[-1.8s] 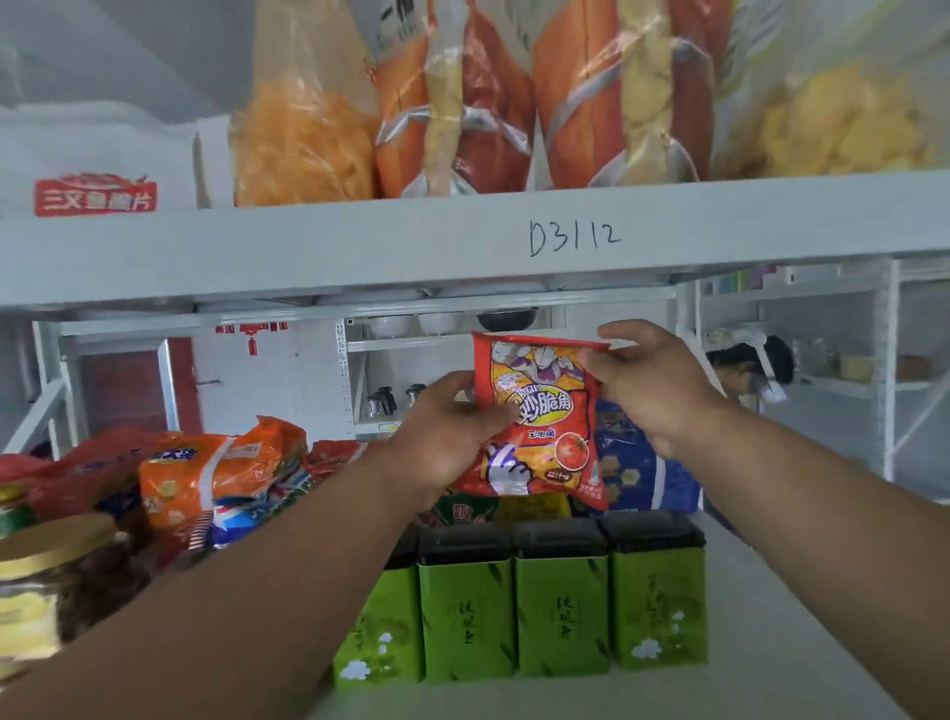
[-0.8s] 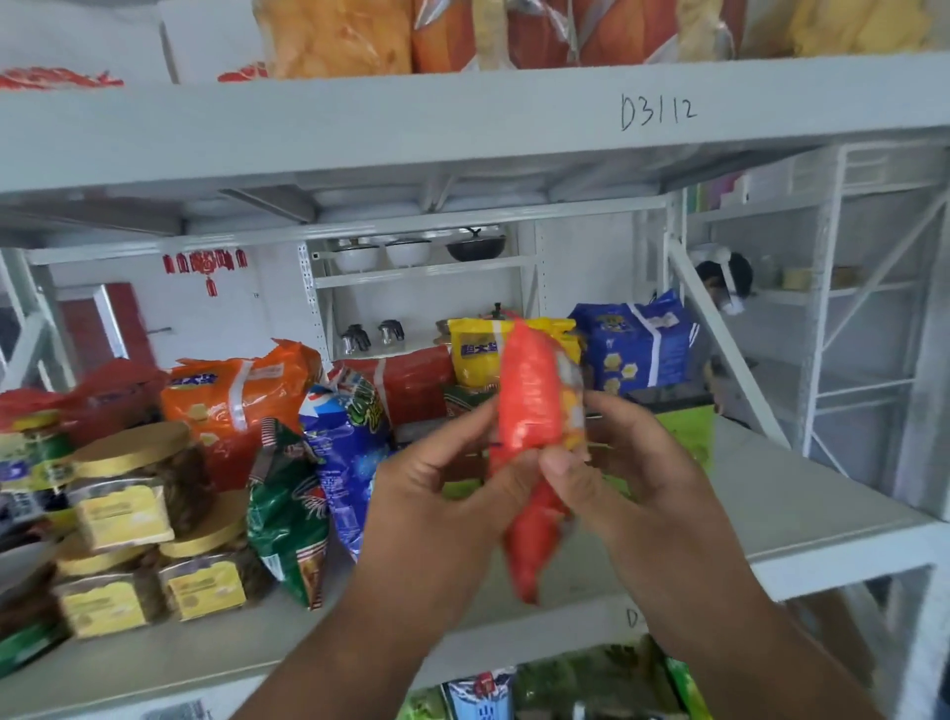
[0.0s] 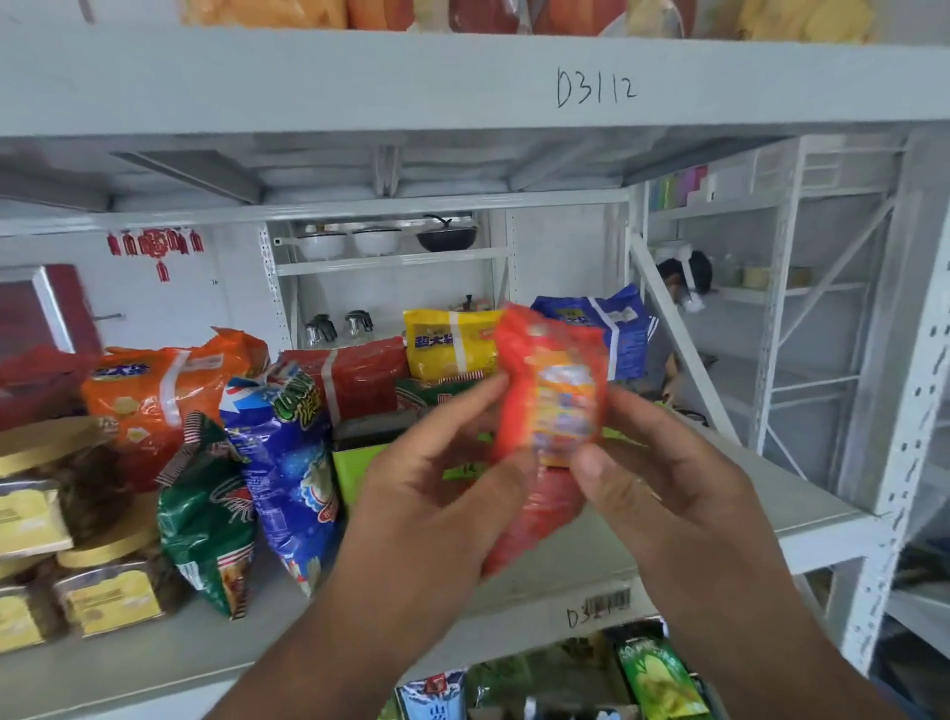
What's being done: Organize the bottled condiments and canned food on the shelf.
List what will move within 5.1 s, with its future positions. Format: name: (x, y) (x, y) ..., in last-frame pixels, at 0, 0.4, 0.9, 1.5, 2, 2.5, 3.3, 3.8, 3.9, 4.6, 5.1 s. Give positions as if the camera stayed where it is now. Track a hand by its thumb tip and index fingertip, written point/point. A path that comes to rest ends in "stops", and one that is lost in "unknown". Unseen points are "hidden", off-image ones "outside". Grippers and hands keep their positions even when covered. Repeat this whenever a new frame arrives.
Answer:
red Bugles snack bag: (546, 430) (578, 479) (572, 351) (534, 337) (528, 374) (512, 371) stops
green tea tin with white flowers: (364, 463) (364, 463) (364, 463) (364, 463) (364, 463) (405, 471) (325, 468) (305, 533) (298, 537) (260, 613) (309, 533)
left hand: (527, 480)/(521, 392) (515, 448)/(497, 357) (538, 315)/(503, 260) (511, 322)/(476, 261) (487, 364)/(463, 323) (399, 401)/(402, 372) (319, 450)/(276, 336) (342, 569)/(325, 514) (327, 575)/(310, 516) (292, 621)/(266, 507) (315, 596)/(271, 486)
right hand: (561, 476)/(574, 402) (615, 442)/(581, 417) (616, 327)/(623, 299) (554, 317)/(564, 274) (551, 362)/(554, 340) (399, 446)/(387, 406) (364, 370)/(357, 372) (383, 465)/(403, 418) (372, 509)/(405, 441) (338, 549)/(333, 523) (394, 513)/(412, 422)

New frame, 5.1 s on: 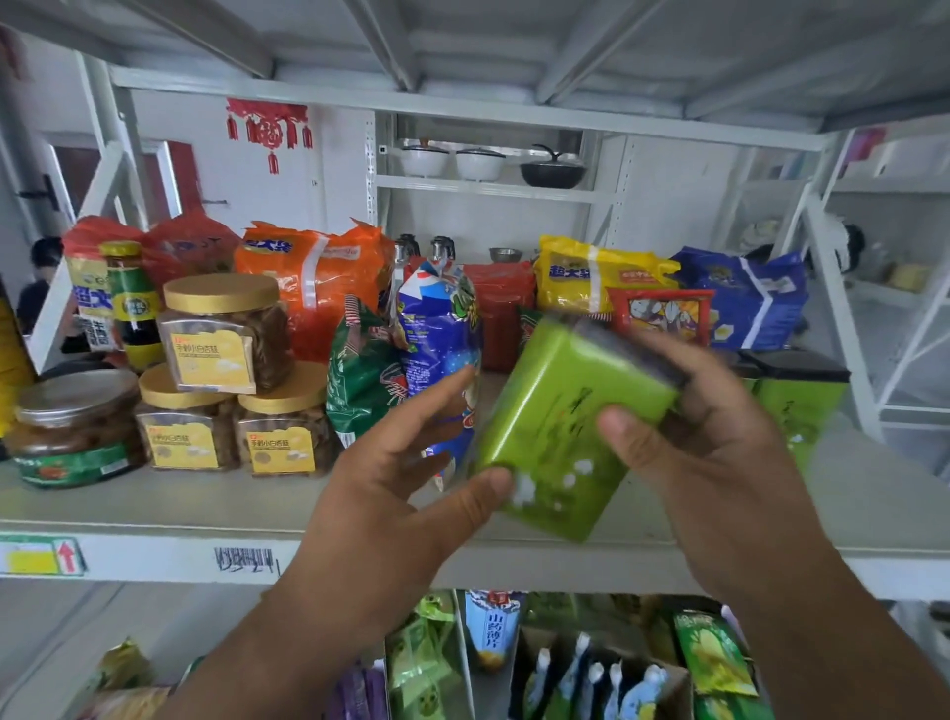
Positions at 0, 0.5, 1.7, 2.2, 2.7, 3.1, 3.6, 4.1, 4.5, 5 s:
green tea tin with white flowers: (572, 426) (524, 434) (568, 274) (552, 289) (522, 331) (523, 401) (528, 410) stops
green tea tin with leaf pattern: (647, 384) (647, 384) (647, 384) (647, 384) (647, 384) (647, 384) (661, 374) (734, 253) (604, 354) (578, 434)
left hand: (520, 490)/(475, 375) (548, 494)/(506, 390) (550, 226)/(566, 162) (518, 257)/(509, 229) (498, 292)/(517, 257) (502, 364)/(517, 338) (586, 355)/(570, 315) (624, 283)/(614, 266) (539, 340)/(553, 345) (526, 487)/(518, 407)
right hand: (617, 429)/(636, 340) (576, 441)/(591, 340) (559, 235)/(554, 170) (539, 256)/(524, 208) (521, 301)/(513, 244) (528, 382)/(524, 326) (618, 383)/(580, 282) (671, 216)/(682, 151) (615, 388)/(622, 319) (583, 429)/(560, 381)

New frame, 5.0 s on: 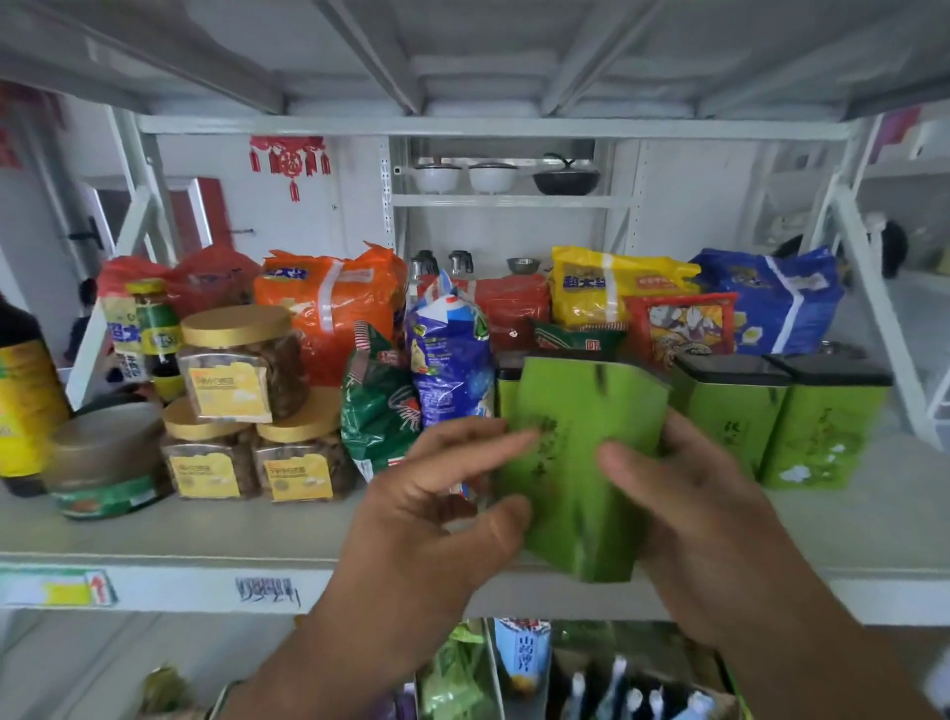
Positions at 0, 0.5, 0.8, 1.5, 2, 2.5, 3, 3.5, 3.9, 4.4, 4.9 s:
green tea tin with leaf pattern: (582, 465) (596, 430) (578, 496) (704, 373) (665, 379) (657, 420) stops
green tea tin with leaf pattern: (730, 410) (730, 410) (730, 410) (730, 410) (730, 410) (730, 410) (783, 408) (793, 318) (604, 363) (568, 419) (641, 442)
left hand: (538, 516)/(526, 431) (519, 516)/(464, 371) (531, 522)/(485, 385) (633, 348)/(640, 295) (626, 355)/(626, 313) (615, 396)/(623, 349) (733, 385)/(731, 323) (726, 325)/(691, 286) (596, 360)/(578, 302) (526, 443)/(490, 325) (585, 444)/(534, 326)
right hand: (591, 456)/(570, 402) (624, 469)/(649, 349) (611, 522)/(621, 384) (707, 346)/(709, 282) (662, 345)/(660, 313) (664, 391)/(642, 343) (751, 389)/(703, 273) (838, 250)/(827, 167) (618, 399)/(665, 317) (569, 442)/(550, 404) (690, 466)/(723, 327)

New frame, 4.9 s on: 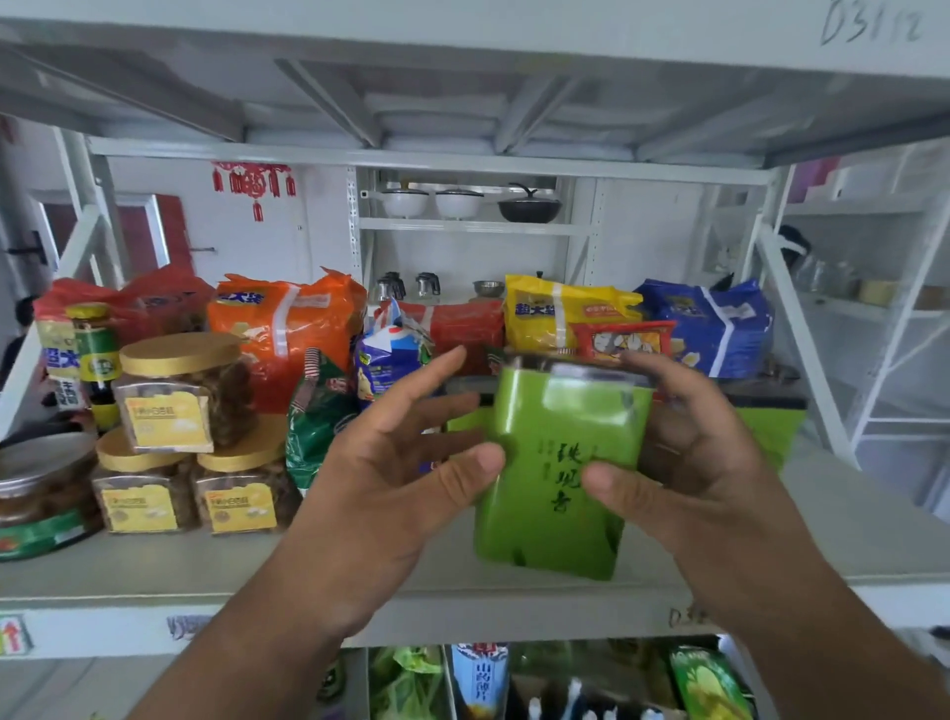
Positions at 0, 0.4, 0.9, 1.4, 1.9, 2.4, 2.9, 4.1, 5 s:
green tea tin with leaf pattern: (563, 466) (635, 460) (702, 407) (662, 439) (661, 459) stops
green tea tin with white flowers: (769, 426) (769, 426) (769, 426) (769, 426) (785, 441) (841, 389) (615, 337) (631, 429) (830, 413)
left hand: (508, 470)/(466, 357) (620, 454)/(585, 362) (675, 356)/(651, 333) (641, 408)/(637, 378) (690, 403)/(678, 364) (756, 393)/(748, 363) (592, 326)/(574, 313) (562, 383)/(534, 293) (760, 367)/(748, 356)
right hand: (603, 488)/(634, 359) (683, 482)/(685, 376) (731, 378)/(720, 332) (677, 412)/(659, 369) (760, 451)/(688, 367) (790, 387)/(764, 314) (631, 355)/(651, 283) (675, 421)/(664, 333) (795, 386)/(792, 339)

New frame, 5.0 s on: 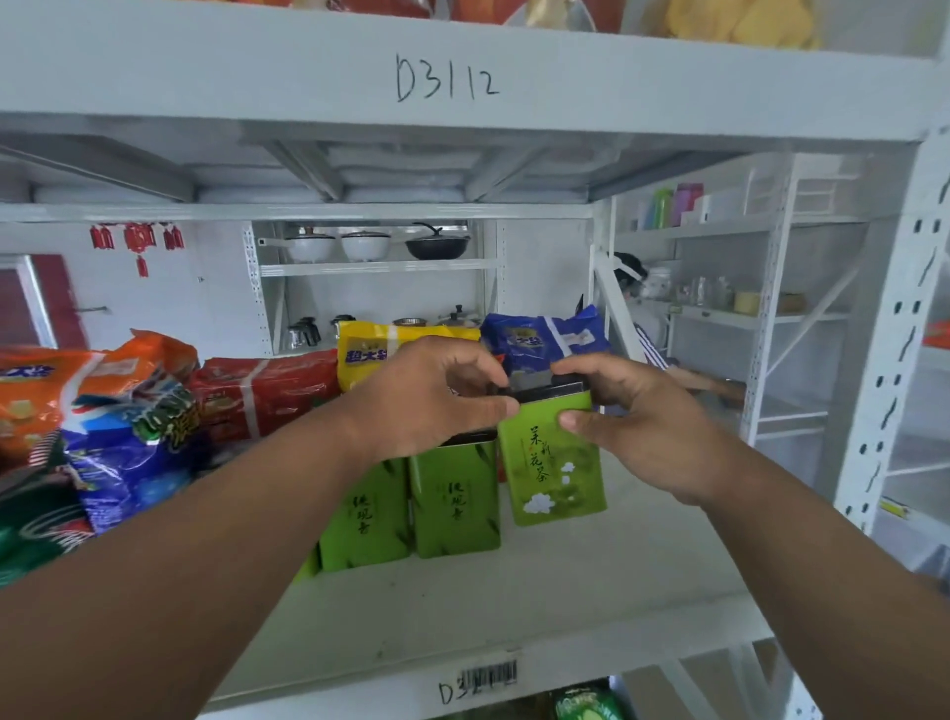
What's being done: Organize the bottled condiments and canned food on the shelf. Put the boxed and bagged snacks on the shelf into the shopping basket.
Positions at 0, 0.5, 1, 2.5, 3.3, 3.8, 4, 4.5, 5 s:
green tea tin with white flowers: (551, 451) (541, 470) (542, 476) hidden hidden hidden hidden hidden hidden
left hand: (514, 405)/(506, 395) (516, 440)/(512, 414) (515, 444)/(515, 426) outside outside outside outside outside outside
right hand: (561, 419)/(551, 372) (559, 446)/(550, 409) (549, 467)/(546, 415) outside outside outside outside outside outside

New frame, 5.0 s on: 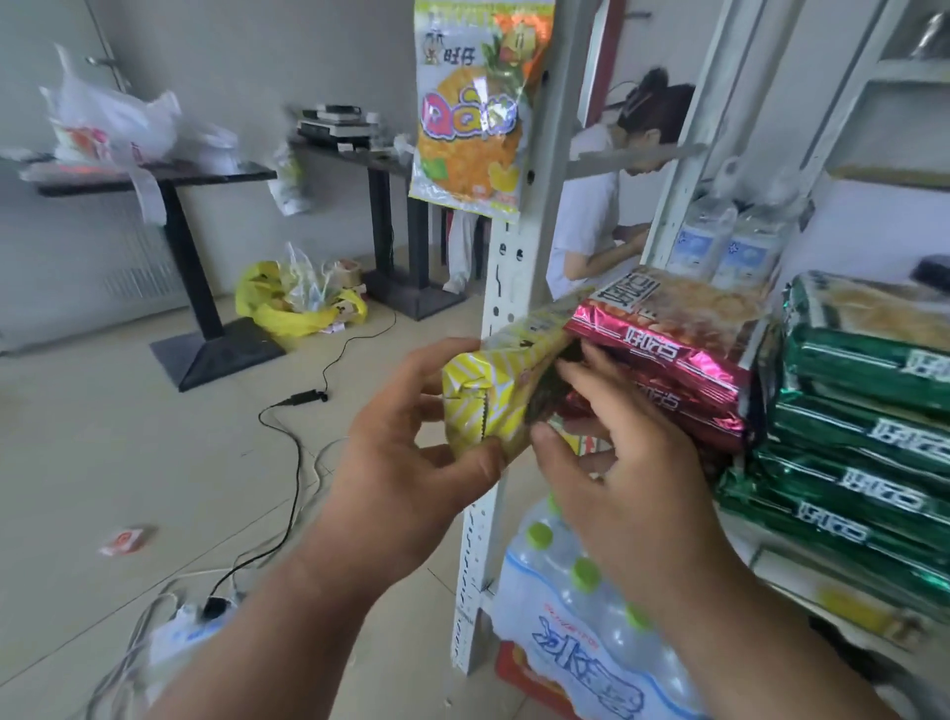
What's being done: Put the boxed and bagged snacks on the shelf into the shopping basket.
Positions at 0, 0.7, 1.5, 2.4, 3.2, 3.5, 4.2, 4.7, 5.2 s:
yellow striped biscuit pack: (512, 379) (399, 611) hidden hidden hidden hidden (508, 571) (524, 289) (535, 286)
left hand: (513, 449)/(482, 355) outside/(144, 566) unknown
right hand: (533, 434)/(553, 358) outside/(700, 509) unknown

